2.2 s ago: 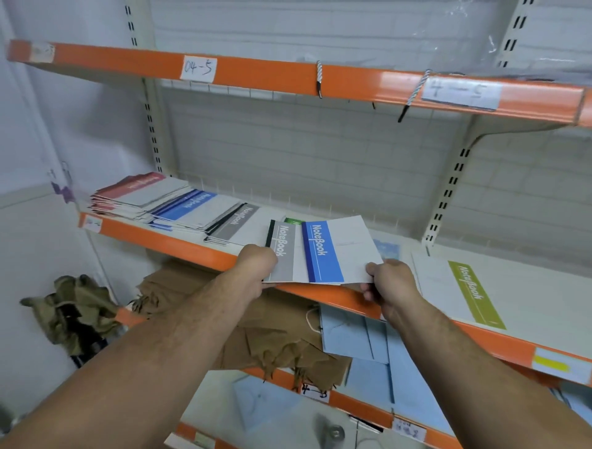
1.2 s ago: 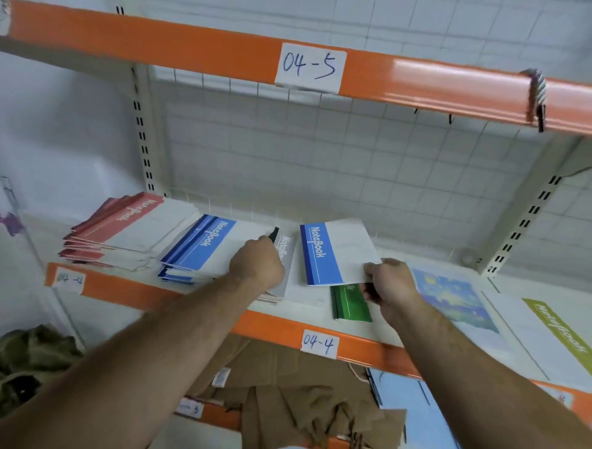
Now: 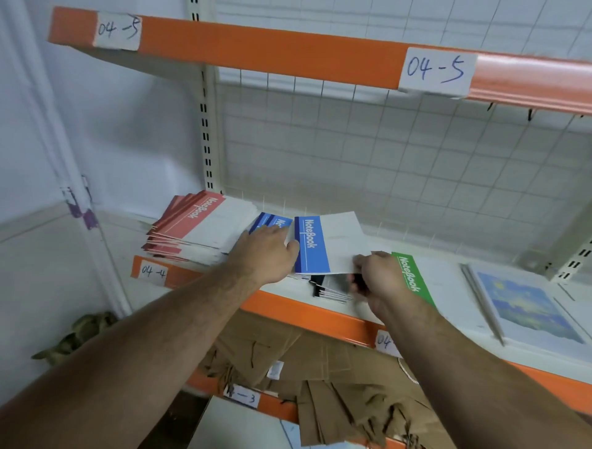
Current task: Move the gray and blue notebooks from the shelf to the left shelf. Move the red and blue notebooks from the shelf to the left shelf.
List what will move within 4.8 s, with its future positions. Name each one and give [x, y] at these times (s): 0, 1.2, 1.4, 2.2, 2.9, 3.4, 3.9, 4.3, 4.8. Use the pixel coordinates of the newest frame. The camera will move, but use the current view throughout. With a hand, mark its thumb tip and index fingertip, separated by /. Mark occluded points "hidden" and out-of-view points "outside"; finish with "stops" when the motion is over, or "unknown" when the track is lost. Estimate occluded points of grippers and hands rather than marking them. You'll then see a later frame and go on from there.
blue-striped notebook: [331, 243] [275, 236] [275, 236] hidden hidden hidden hidden hidden hidden
left hand: [293, 239]/[284, 237] [312, 246]/[317, 225] [372, 278]/[380, 252] outside outside outside outside outside outside
right hand: [358, 265]/[355, 261] [320, 262]/[349, 245] [378, 294]/[414, 275] outside outside outside outside outside outside

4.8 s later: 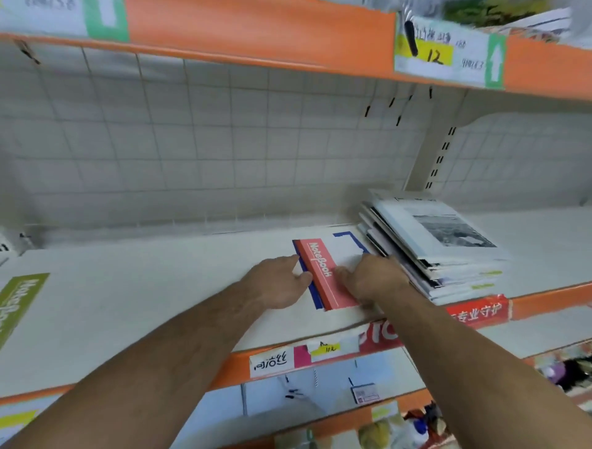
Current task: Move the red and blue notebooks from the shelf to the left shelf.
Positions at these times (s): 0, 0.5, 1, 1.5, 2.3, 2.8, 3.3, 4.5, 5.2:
bunch of red-striped notebooks: [335, 267] [323, 276] [332, 276] [319, 278] [317, 272] [308, 271] [258, 270] stops
bunch of dark blue-striped notebooks: [350, 243] [350, 243] [350, 243] [350, 243] [344, 254] [338, 258] [329, 272] [328, 267] [328, 264]
left hand: [312, 270]/[296, 251] [303, 275]/[291, 278] [302, 285]/[290, 270] [291, 276]/[290, 270] [292, 273]/[304, 270] [293, 281]/[292, 269] [235, 278]/[233, 271] stops
right hand: [331, 266]/[360, 276] [317, 285]/[350, 279] [354, 282]/[377, 263] [323, 286]/[351, 275] [353, 287]/[349, 284] [349, 287]/[343, 268] [332, 287]/[364, 279] [357, 271]/[364, 271] [358, 268]/[365, 261]

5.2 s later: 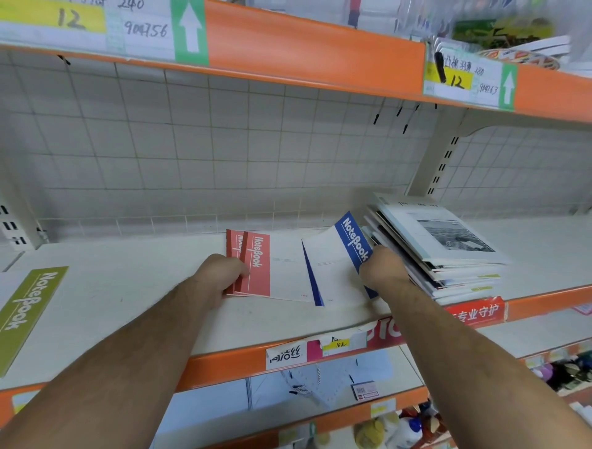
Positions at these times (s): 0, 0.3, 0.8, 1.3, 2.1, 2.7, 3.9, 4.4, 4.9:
bunch of red-striped notebooks: [268, 266] [270, 265] [265, 264] [256, 262] [57, 313] outside hidden hidden hidden
bunch of dark blue-striped notebooks: [339, 263] [340, 264] [325, 267] [311, 262] [150, 289] outside outside hidden hidden
left hand: [244, 276]/[245, 270] [245, 276]/[244, 270] [245, 278]/[244, 270] [244, 275]/[240, 267] [30, 353]/[40, 337] unknown
right hand: [365, 267]/[371, 261] [370, 268]/[374, 265] [351, 264]/[356, 268] [337, 265]/[342, 263] [191, 295]/[189, 281] outside outside outside outside

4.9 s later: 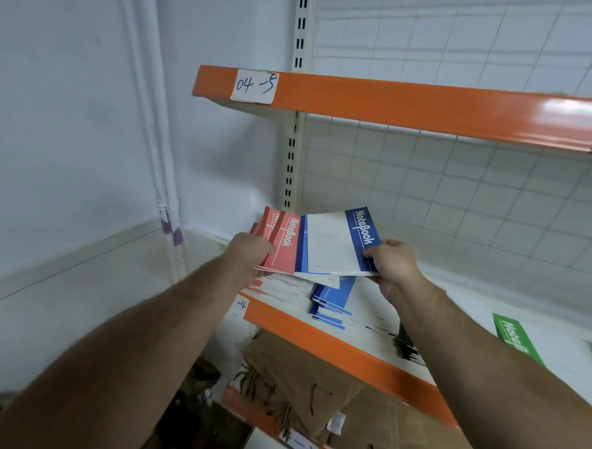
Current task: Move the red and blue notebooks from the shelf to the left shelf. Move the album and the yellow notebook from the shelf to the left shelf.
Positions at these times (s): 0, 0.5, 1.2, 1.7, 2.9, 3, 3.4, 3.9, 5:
bunch of dark blue-striped notebooks: [339, 242] [325, 233] [310, 247] [343, 256] [348, 277] [342, 273] [342, 273] [342, 273] hidden
left hand: [274, 246]/[268, 245] [267, 235]/[262, 238] [260, 244]/[253, 237] [266, 240]/[253, 234] [328, 253]/[324, 239] [342, 256]/[339, 235] [388, 288]/[395, 260] [510, 382]/[519, 339] unknown
right hand: [365, 255]/[364, 244] [350, 245]/[349, 236] [336, 261]/[337, 251] [368, 272]/[376, 262] [376, 281]/[396, 274] [381, 281]/[409, 275] [417, 313]/[466, 319] [552, 434]/outside unknown

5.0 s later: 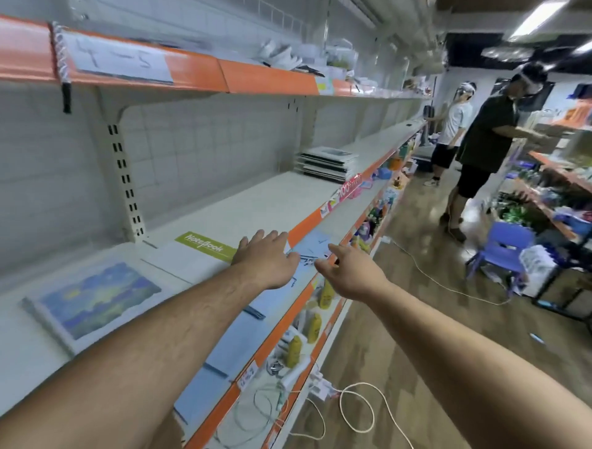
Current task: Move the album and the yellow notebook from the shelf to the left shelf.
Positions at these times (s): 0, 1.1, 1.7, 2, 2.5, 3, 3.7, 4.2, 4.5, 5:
album with black-and-white photo cover: [329, 154] [329, 154] [329, 154] [328, 155] [321, 159] [319, 161] [298, 168] [266, 198] [252, 207] [243, 222]
left hand: [294, 248]/[284, 229] [377, 191]/[365, 184] [357, 156]/[344, 151] [347, 151]/[338, 153] [347, 156]/[336, 156] [337, 160]/[338, 160] [326, 171]/[320, 169] [289, 204]/[281, 206] [278, 212]/[272, 215] [261, 225]/[251, 227]
right hand: [315, 258]/[331, 241] [391, 190]/[391, 183] [368, 158]/[367, 154] [359, 147]/[358, 148] [349, 152]/[356, 152] [348, 149]/[349, 150] [335, 155]/[335, 155] [309, 183]/[310, 184] [295, 190]/[298, 190] [285, 204]/[292, 202]

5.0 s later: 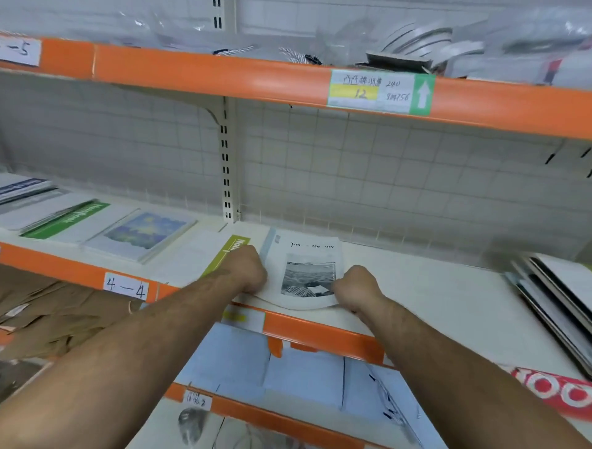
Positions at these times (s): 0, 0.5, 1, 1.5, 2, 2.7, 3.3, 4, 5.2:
album with black-and-white photo cover: [301, 269] [295, 275] [298, 276] [282, 268] stops
yellow-green-striped notebook: [572, 280] [572, 280] [572, 280] [572, 280] [572, 280] outside outside outside [428, 260]
album with blue picture cover: outside outside outside outside outside outside outside outside [536, 348]
left hand: [256, 274]/[253, 268] [248, 277]/[252, 277] [256, 283]/[268, 271] [352, 286]/[352, 269] [512, 313]/[493, 295] outside/[587, 322] outside [564, 299]/[570, 300] [376, 307]/[384, 303]
right hand: [338, 285]/[342, 290] [317, 291]/[327, 294] [316, 292]/[329, 288] [393, 294]/[408, 288] [576, 295]/[580, 311] outside outside outside [519, 303]/[501, 294]

